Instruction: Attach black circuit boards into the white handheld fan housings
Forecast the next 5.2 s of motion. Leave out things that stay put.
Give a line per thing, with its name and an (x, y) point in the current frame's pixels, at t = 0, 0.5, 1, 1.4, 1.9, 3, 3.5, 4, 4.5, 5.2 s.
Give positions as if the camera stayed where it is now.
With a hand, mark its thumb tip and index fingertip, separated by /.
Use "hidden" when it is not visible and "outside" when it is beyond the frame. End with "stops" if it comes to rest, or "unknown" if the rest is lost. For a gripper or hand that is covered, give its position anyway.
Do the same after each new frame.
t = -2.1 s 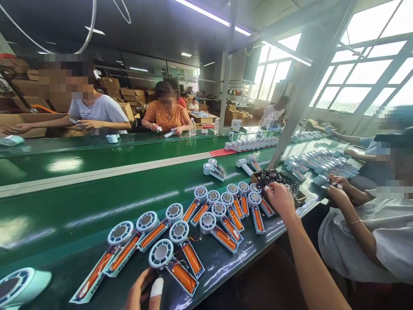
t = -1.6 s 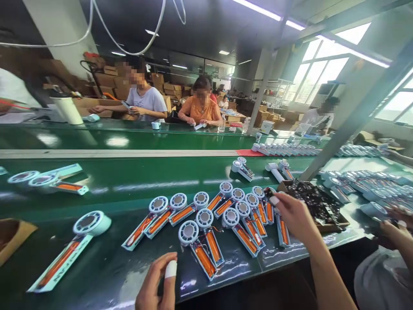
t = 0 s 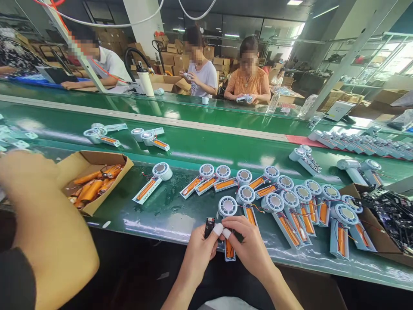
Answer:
black circuit board: (209, 228) (206, 229) (210, 229) (215, 230) (213, 230) (215, 231) (214, 230) (206, 229) (204, 229) (202, 234)
left hand: (224, 221)/(221, 238) (219, 224)/(214, 241) (217, 229)/(218, 244) (217, 233)/(221, 244) (212, 234)/(215, 246) (213, 233)/(213, 245) (210, 234)/(215, 242) (200, 238)/(213, 219) (203, 233)/(210, 236) (210, 230)/(214, 235)
right hand: (226, 230)/(219, 229) (224, 233)/(213, 228) (223, 227)/(217, 231) (225, 229)/(221, 234) (224, 226)/(219, 232) (220, 233)/(218, 233) (221, 229)/(218, 231) (231, 213)/(230, 209) (215, 222)/(209, 222) (216, 230)/(209, 232)

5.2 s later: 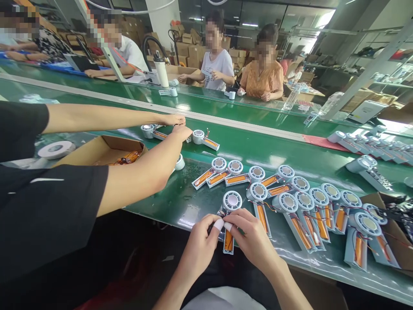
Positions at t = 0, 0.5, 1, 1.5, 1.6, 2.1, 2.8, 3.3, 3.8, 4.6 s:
left hand: (221, 221)/(225, 227) (218, 227)/(224, 214) (219, 224)/(228, 217) (216, 223)/(226, 217) (215, 222)/(225, 216) (218, 223)/(226, 217) (220, 225)/(228, 218) (220, 225)/(227, 218) (217, 221)/(223, 213) (206, 234)/(225, 221)
right hand: (228, 223)/(220, 224) (232, 217)/(225, 219) (228, 219)/(221, 219) (226, 220)/(220, 221) (225, 219)/(219, 220) (224, 220)/(220, 222) (225, 223)/(223, 224) (226, 221)/(223, 224) (236, 216)/(231, 212) (232, 213)/(227, 214)

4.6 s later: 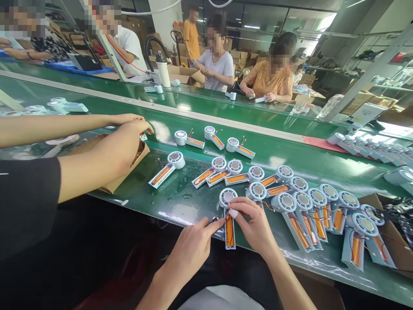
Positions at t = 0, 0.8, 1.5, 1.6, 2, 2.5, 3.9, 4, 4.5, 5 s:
black circuit board: (213, 221) (213, 217) (215, 217) (216, 216) (216, 220) (216, 219) (254, 221) (251, 224) (237, 236) (244, 242)
left hand: (205, 231)/(224, 220) (212, 220)/(217, 217) (210, 226)/(218, 215) (209, 227)/(219, 216) (218, 220)/(225, 214) (218, 219)/(226, 213) (226, 215)/(225, 212) (225, 216)/(224, 211) (225, 215)/(229, 215) (234, 221)/(234, 215)
right hand: (231, 211)/(226, 212) (226, 215)/(218, 212) (228, 215)/(219, 217) (228, 215)/(219, 217) (229, 212)/(221, 209) (227, 210)/(221, 213) (245, 218)/(245, 213) (244, 221)/(242, 228) (230, 233)/(241, 260) (241, 224)/(240, 249)

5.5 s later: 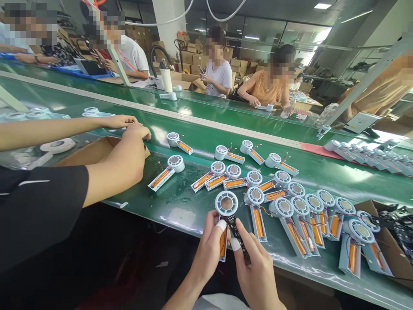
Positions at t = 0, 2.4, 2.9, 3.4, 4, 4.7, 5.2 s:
white handheld fan housing: (225, 222) hidden hidden (216, 207) stops
black circuit board: (239, 240) hidden hidden (208, 215) stops
white handheld fan housing: (257, 212) (257, 212) (257, 212) (257, 212) (257, 203) (248, 217) (248, 217)
black circuit board: hidden hidden outside (342, 207) (234, 217) (229, 221) (229, 223)
right hand: (238, 244)/(235, 221) (304, 236)/(301, 231) outside (349, 225)/(341, 217) (256, 210)/(247, 209) (245, 225)/(237, 223) (244, 227)/(235, 221)

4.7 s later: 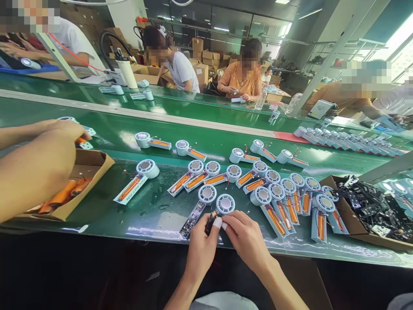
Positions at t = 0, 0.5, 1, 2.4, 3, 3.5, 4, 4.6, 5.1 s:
black circuit board: (211, 222) (210, 224) (213, 224) (213, 227) (206, 224) (206, 228) (207, 229) (210, 234) (207, 229)
left hand: (222, 217)/(221, 221) (223, 218)/(221, 230) (216, 224)/(219, 232) (210, 230)/(216, 239) (207, 228)/(211, 217) (210, 227)/(216, 227) (215, 226)/(217, 231) (212, 235)/(219, 224) (215, 228)/(218, 222)
right hand: (227, 222)/(219, 222) (226, 225)/(217, 221) (226, 222)/(220, 224) (225, 226)/(216, 223) (244, 215)/(237, 210) (222, 227)/(214, 223) (224, 229)/(214, 229) (226, 222)/(220, 228) (227, 220)/(219, 222)

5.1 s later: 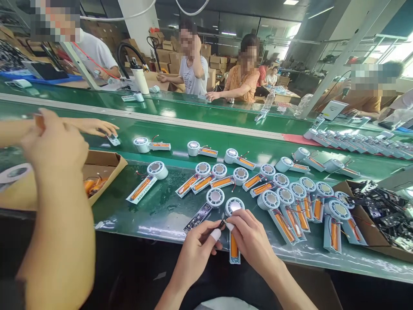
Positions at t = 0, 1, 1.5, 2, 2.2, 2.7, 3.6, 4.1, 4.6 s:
left hand: (221, 230)/(224, 224) (221, 235)/(226, 231) (220, 236)/(227, 231) (214, 235)/(225, 216) (211, 238)/(228, 220) (206, 244)/(227, 227) (211, 240)/(229, 226) (213, 238)/(231, 224) (215, 233)/(223, 223)
right hand: (234, 222)/(225, 225) (229, 228)/(222, 230) (230, 228)/(225, 231) (243, 238)/(239, 219) (245, 233)/(235, 231) (228, 220)/(229, 220) (237, 226)/(225, 219) (233, 221)/(225, 222) (233, 222)/(226, 225)

